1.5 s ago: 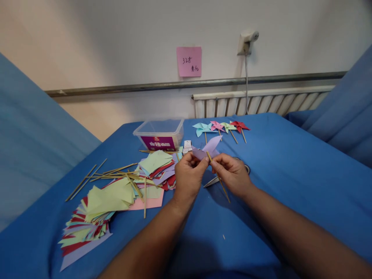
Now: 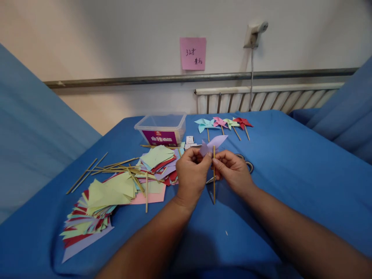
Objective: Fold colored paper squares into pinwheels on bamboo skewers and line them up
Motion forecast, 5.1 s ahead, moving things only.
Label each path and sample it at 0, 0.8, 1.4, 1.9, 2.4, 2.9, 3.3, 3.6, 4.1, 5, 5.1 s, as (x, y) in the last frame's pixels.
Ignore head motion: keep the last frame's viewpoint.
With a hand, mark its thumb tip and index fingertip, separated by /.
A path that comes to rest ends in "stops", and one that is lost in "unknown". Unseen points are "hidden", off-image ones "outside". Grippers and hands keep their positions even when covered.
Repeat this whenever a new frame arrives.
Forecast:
purple paper pinwheel on bamboo skewer: (212, 149) (211, 149) (211, 148) (208, 147) (206, 146) stops
left hand: (212, 154)/(206, 157) (211, 154)/(206, 158) (209, 153)/(205, 154) (210, 150)/(206, 148) (209, 149)/(204, 153) (208, 149)/(204, 154) (208, 149)/(204, 155) (208, 150)/(203, 155) (208, 149)/(198, 149) (208, 149)/(199, 145) (208, 149)/(199, 145)
right hand: (212, 160)/(215, 163) (211, 160)/(215, 165) (208, 159)/(213, 164) (208, 159)/(210, 163) (207, 158)/(209, 164) (207, 157)/(207, 163) (208, 159)/(207, 163) (208, 158)/(207, 163) (207, 158)/(207, 162) (209, 160)/(212, 165) (209, 160)/(212, 165)

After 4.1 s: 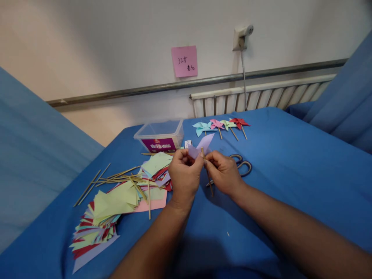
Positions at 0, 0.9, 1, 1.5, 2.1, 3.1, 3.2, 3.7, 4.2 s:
purple paper pinwheel on bamboo skewer: (200, 150) (201, 149) (201, 149) (201, 149) (202, 149) (212, 148) (211, 150) (206, 156) (206, 161)
left hand: (204, 153)/(195, 154) (203, 153)/(195, 150) (204, 153)/(195, 150) (204, 153)/(193, 148) (206, 154)/(197, 147) (198, 149)/(194, 145) (201, 150)/(200, 148) (206, 155)/(204, 153) (209, 157)/(207, 155)
right hand: (204, 162)/(205, 166) (206, 164)/(210, 168) (206, 164)/(210, 168) (207, 164)/(211, 168) (208, 164)/(212, 167) (212, 158)/(213, 163) (210, 159)/(212, 163) (207, 169)/(208, 171) (214, 155)/(212, 158)

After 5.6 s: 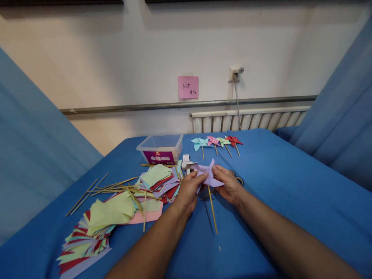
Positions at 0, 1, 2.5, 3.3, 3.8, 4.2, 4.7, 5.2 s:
purple paper pinwheel on bamboo skewer: (208, 175) (210, 180) (200, 173) (201, 174) (202, 175) (203, 173) (202, 173) (199, 173)
left hand: (210, 174)/(208, 173) (211, 178)/(211, 176) (203, 172)/(201, 168) (203, 172)/(202, 166) (204, 173)/(205, 167) (207, 171)/(205, 166) (203, 170)/(202, 166) (202, 169)/(201, 167)
right hand: (212, 167)/(210, 169) (218, 164)/(219, 170) (207, 174)/(208, 172) (205, 180)/(212, 161) (205, 178)/(210, 163) (205, 178)/(209, 167) (208, 175)/(211, 168) (214, 168)/(215, 172)

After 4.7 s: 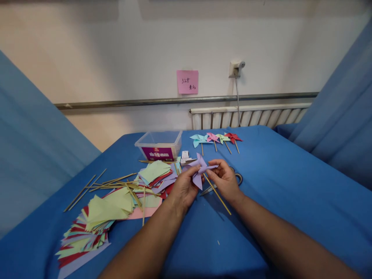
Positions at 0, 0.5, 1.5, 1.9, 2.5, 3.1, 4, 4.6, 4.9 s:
purple paper pinwheel on bamboo skewer: (201, 170) (198, 169) (210, 167) (210, 168) (207, 170) (203, 167) (198, 166) (199, 167) (195, 164)
left hand: (202, 166)/(200, 162) (201, 165)/(200, 164) (204, 164)/(207, 165) (208, 170)/(208, 168) (209, 169)/(208, 166) (204, 167)/(202, 162) (200, 164)/(200, 163) (201, 165)/(200, 163) (198, 163)/(194, 160)
right hand: (207, 171)/(210, 164) (213, 165)/(213, 169) (214, 164)/(213, 166) (212, 165)/(211, 166) (214, 164)/(212, 170) (206, 173)/(209, 171) (211, 166)/(213, 170) (209, 169)/(213, 170) (209, 169)/(211, 166)

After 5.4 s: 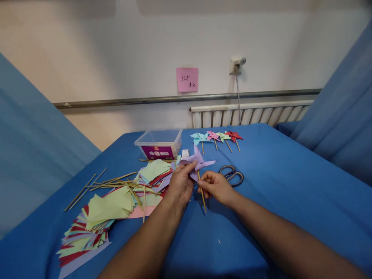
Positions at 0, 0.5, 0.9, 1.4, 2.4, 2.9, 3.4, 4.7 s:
purple paper pinwheel on bamboo skewer: (197, 163) (196, 163) (197, 162) (192, 160) (244, 133) stops
left hand: (199, 162)/(196, 161) (199, 162)/(195, 160) (199, 161)/(195, 162) (195, 160)/(192, 158) (199, 166)/(199, 165) (203, 169)/(201, 168) (205, 171)/(203, 170) (166, 174)/(159, 171)
right hand: (197, 182)/(202, 185) (198, 183)/(202, 184) (198, 184)/(202, 184) (195, 190)/(200, 188) (249, 146)/(247, 149) (248, 144)/(249, 145) (246, 143)/(247, 146) (205, 169)/(205, 173)

